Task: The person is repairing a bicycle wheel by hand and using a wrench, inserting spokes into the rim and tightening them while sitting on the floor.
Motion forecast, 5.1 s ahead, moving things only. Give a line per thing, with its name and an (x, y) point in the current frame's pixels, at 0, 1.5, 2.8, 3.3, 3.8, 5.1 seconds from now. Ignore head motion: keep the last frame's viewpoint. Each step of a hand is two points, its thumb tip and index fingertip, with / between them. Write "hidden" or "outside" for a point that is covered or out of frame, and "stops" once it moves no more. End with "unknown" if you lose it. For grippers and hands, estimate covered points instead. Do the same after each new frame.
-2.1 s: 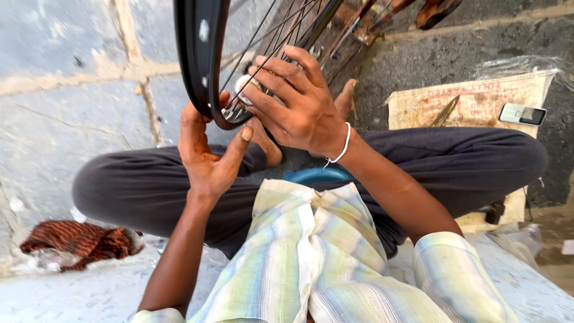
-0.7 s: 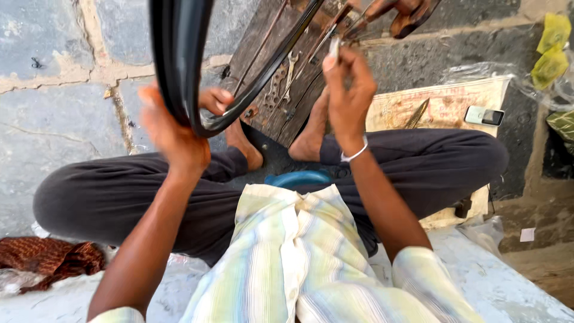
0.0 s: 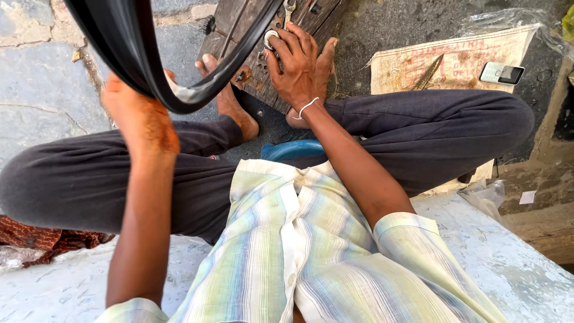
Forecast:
black spoked bicycle wheel: (175, 45) (205, 23) (221, 29) hidden hidden hidden
small round silver spoke wrench: (271, 39) (274, 37) (273, 37) (273, 37) (269, 54) outside
left hand: (135, 57)/(144, 56) (243, 104)/(223, 76) (195, 54)/(127, 21) (231, 92)/(207, 73) (209, 120)/(175, 96) (263, 18)/outside
right hand: (269, 54)/(272, 38) (271, 52)/(274, 37) (269, 52)/(272, 40) (270, 53)/(273, 39) (266, 73)/(269, 57) unknown

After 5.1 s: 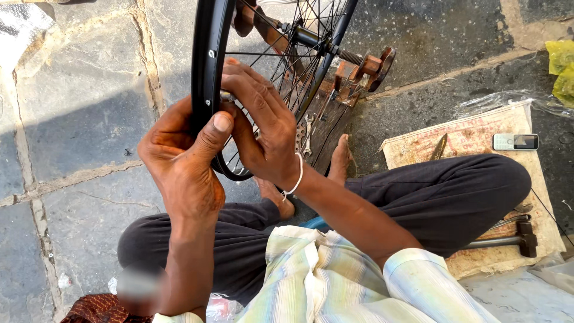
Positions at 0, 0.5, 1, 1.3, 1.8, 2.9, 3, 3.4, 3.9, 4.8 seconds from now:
black spoked bicycle wheel: (269, 63) (260, 99) (235, 130) (239, 129) (247, 101) stops
small round silver spoke wrench: (227, 97) (259, 13) (354, 150) (351, 159) (347, 155) (339, 154) (333, 155) hidden hidden hidden
left hand: (226, 117)/(212, 93) (231, 67)/(213, 22) (202, 132)/(215, 129) (271, 112)/(268, 116) (293, 132)/(283, 132) (293, 132)/(283, 133) (293, 132)/(283, 134) (293, 132)/(284, 134) (292, 132)/(282, 134) (293, 134)/(282, 140)
right hand: (229, 105)/(225, 77) (267, 36)/(263, 27) (351, 149)/(353, 150) (348, 161)/(350, 163) (345, 156)/(348, 158) (335, 156)/(340, 156) (328, 158)/(335, 157) (297, 177)/(298, 166) (312, 162)/(312, 155) (315, 152)/(317, 143)

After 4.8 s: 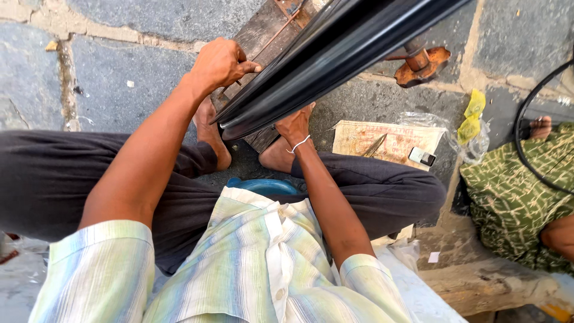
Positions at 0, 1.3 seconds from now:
black spoked bicycle wheel: (336, 56) (283, 64)
left hand: (259, 69)/(239, 68) (216, 134)/(211, 133)

